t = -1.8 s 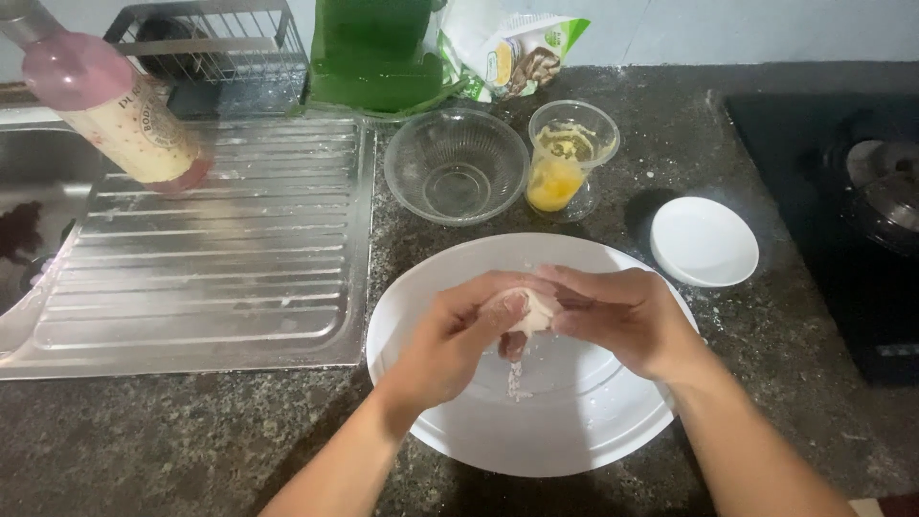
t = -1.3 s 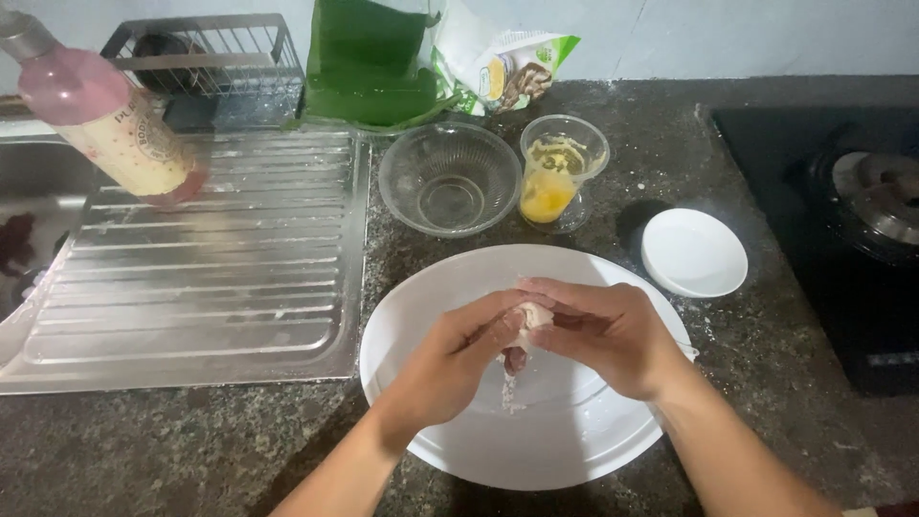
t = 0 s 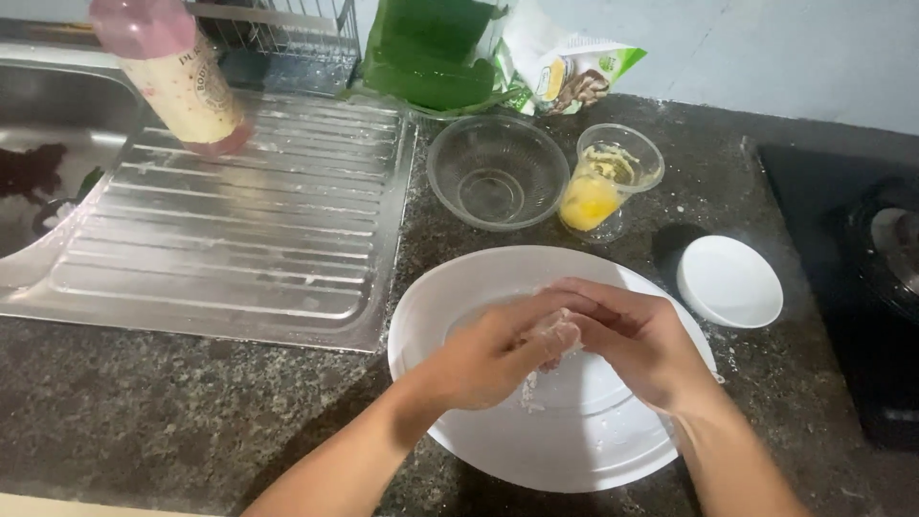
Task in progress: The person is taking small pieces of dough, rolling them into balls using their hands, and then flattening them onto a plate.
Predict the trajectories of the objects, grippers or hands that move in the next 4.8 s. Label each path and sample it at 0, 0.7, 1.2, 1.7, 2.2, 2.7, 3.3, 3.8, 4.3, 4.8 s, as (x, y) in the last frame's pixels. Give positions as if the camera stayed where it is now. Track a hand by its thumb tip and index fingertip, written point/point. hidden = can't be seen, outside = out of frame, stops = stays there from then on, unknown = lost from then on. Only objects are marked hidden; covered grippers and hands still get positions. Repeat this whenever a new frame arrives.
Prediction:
small piece of white dough: (559, 332) (561, 310) (551, 304) (566, 304) (567, 304) (576, 311) (578, 311) (578, 308) (590, 296) (586, 301)
left hand: (570, 328)/(598, 303) (549, 293)/(580, 288) (537, 285)/(568, 288) (553, 308)/(584, 266) (574, 325)/(589, 274) (558, 300)/(595, 281) (560, 321)/(585, 268) (556, 303)/(593, 280) (565, 307)/(592, 269) (574, 323)/(588, 259)
right hand: (562, 318)/(541, 289) (557, 355)/(564, 278) (559, 341)/(567, 276) (575, 320)/(581, 278) (596, 308)/(575, 284) (578, 331)/(575, 296) (565, 358)/(582, 275) (568, 329)/(570, 282) (577, 319)/(577, 287) (602, 307)/(583, 275)

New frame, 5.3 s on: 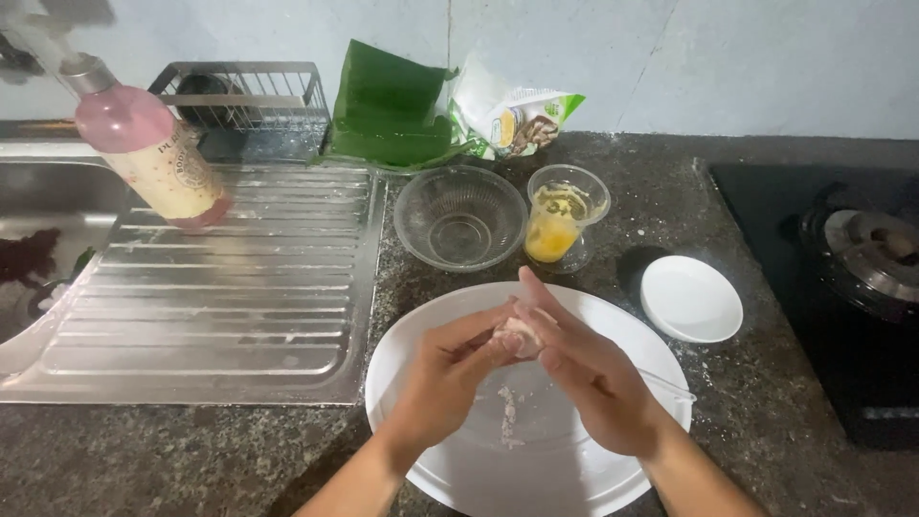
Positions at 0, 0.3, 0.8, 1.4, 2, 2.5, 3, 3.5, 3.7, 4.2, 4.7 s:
small piece of white dough: (518, 336) (545, 344) (544, 346) (537, 352) (536, 339) (543, 333) (530, 360) (500, 325) (504, 325) (515, 326) (526, 327)
left hand: (512, 339)/(528, 309) (524, 347)/(538, 338) (536, 379)/(558, 325) (537, 377)/(556, 323) (510, 340)/(526, 334) (531, 361)/(539, 301) (538, 358)/(547, 324) (515, 302)/(520, 321) (518, 279)/(515, 339) (485, 273)/(502, 342) (493, 309)/(507, 268)
right hand: (546, 356)/(517, 307) (543, 362)/(529, 294) (541, 352)/(526, 313) (548, 350)/(525, 315) (543, 364)/(520, 310) (564, 320)/(529, 309) (575, 323)/(484, 331) (666, 257)/(593, 249) (680, 257)/(601, 240) (629, 266)/(549, 252) (532, 332)/(521, 273)

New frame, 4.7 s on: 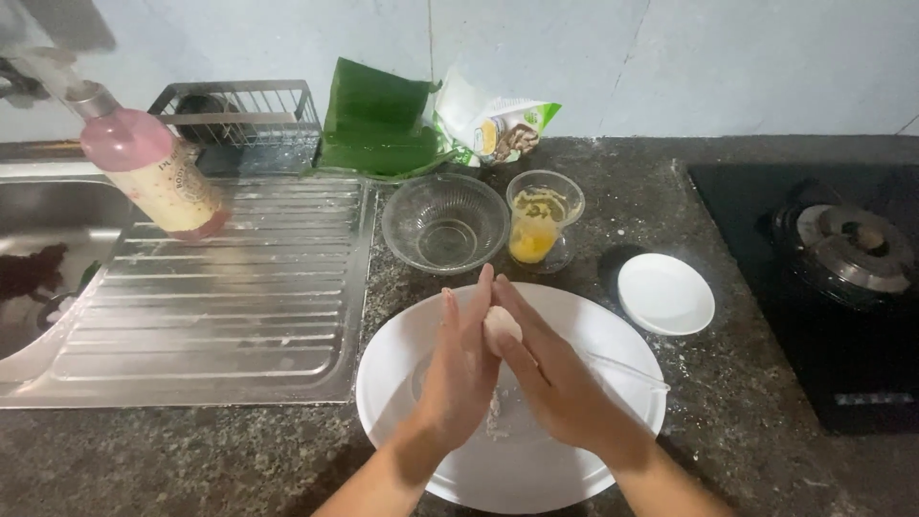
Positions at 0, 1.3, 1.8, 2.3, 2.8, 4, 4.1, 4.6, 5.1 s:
small piece of white dough: (501, 329) (558, 312) (577, 338) (555, 331) (531, 322) (470, 334) (471, 335) (480, 341) (486, 342)
left hand: (470, 312)/(485, 274) (447, 291)/(498, 268) (403, 277)/(472, 253) (425, 283)/(501, 265) (505, 310)/(523, 284) (459, 299)/(471, 336) (459, 295)/(472, 334) (480, 322)/(496, 293) (475, 298)/(516, 299)
right hand: (502, 333)/(495, 278) (572, 274)/(541, 283) (572, 283)/(570, 307) (624, 258)/(628, 329) (578, 271)/(537, 285) (578, 287)/(543, 311) (571, 290)/(538, 311) (551, 310)/(527, 315) (515, 349)/(503, 313)

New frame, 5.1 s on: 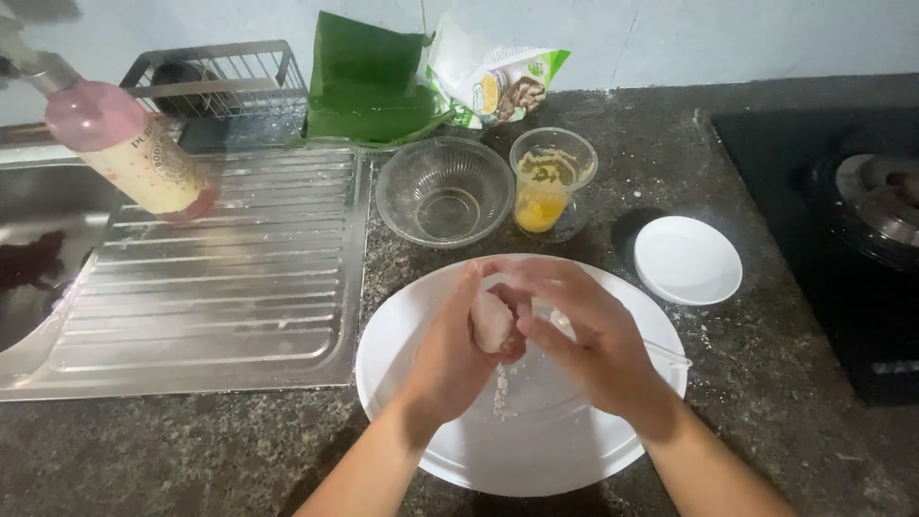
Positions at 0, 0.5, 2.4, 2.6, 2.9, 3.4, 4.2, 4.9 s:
small piece of white dough: (491, 320) (523, 347) (554, 271) (581, 279) (598, 278) (648, 280) (564, 285) (631, 288)
left hand: (478, 272)/(523, 273) (513, 298)/(559, 342) (535, 292)/(525, 246) (532, 339)/(564, 269) (490, 290)/(518, 257) (516, 298)/(532, 283) (502, 291)/(516, 259) (509, 296)/(524, 266)
right hand: (522, 328)/(509, 289) (512, 356)/(494, 299) (570, 266)/(543, 240) (578, 260)/(564, 266) (616, 254)/(593, 276) (636, 232)/(647, 305) (572, 265)/(548, 252) (650, 219)/(627, 311)

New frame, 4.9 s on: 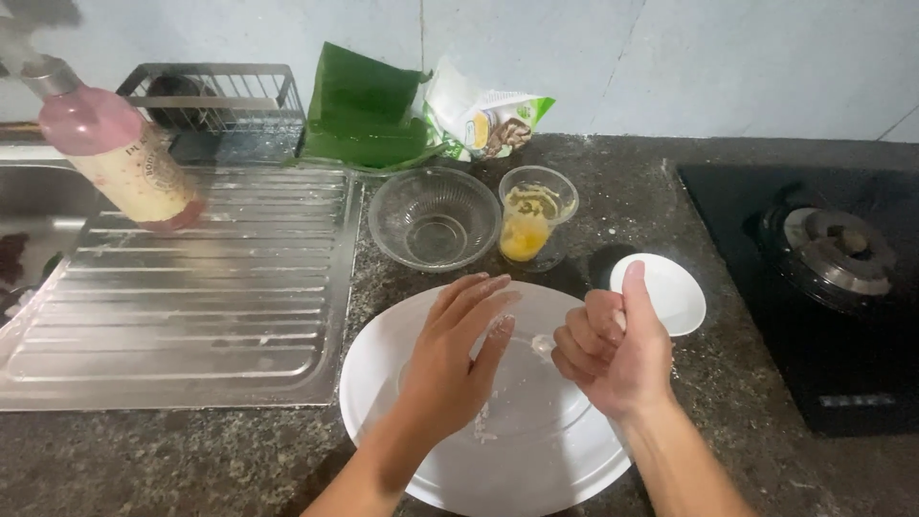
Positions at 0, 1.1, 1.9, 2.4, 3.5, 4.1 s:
small piece of white dough: (617, 322) (614, 322) (520, 321) (486, 315) (439, 323) (447, 322)
left hand: (505, 324)/(519, 296) (511, 332)/(522, 307) (514, 333)/(513, 285) (469, 291)/(481, 335) (433, 279)/(439, 335) (433, 279)/(437, 341)
right hand: (635, 259)/(613, 343) (623, 267)/(611, 347) (578, 284)/(519, 262) (567, 324)/(523, 268) (635, 285)/(563, 296) (588, 298)/(527, 334)

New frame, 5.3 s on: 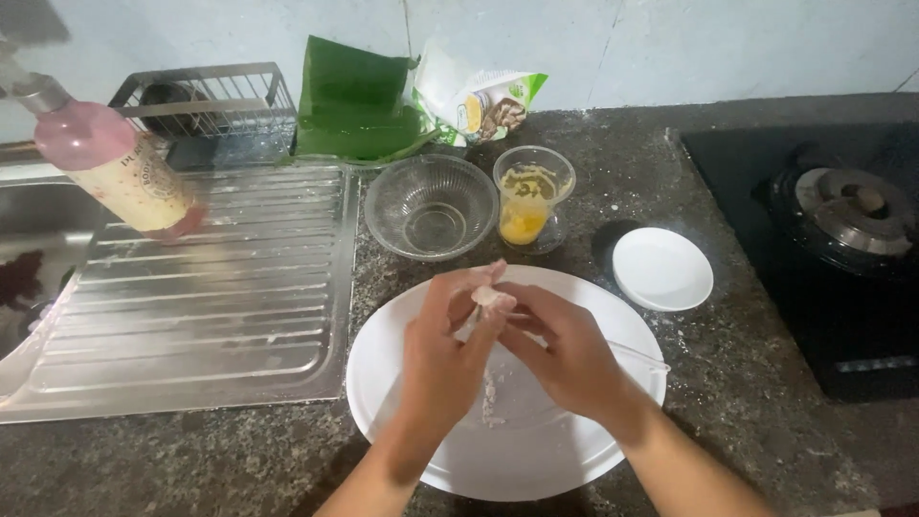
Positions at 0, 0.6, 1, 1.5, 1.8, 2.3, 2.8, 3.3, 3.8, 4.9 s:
small piece of white dough: (485, 300) (523, 276) (515, 301) (455, 382) (482, 385) (484, 398) (498, 401) (478, 392) (466, 410) (534, 405)
left hand: (506, 300)/(490, 284) (507, 310)/(501, 268) (467, 304)/(475, 303) (452, 299)/(458, 300) (470, 365)/(455, 366) (470, 386)/(455, 378) (444, 341)/(447, 339) (444, 347)/(446, 351) (449, 351)/(450, 353) (452, 339)/(428, 371)
right hand: (482, 331)/(474, 293) (548, 277)/(530, 251) (515, 331)/(514, 297) (485, 396)/(468, 380) (511, 398)/(500, 356) (480, 422)/(491, 396) (525, 413)/(505, 388) (507, 411)/(482, 387) (496, 427)/(474, 406) (547, 428)/(514, 400)

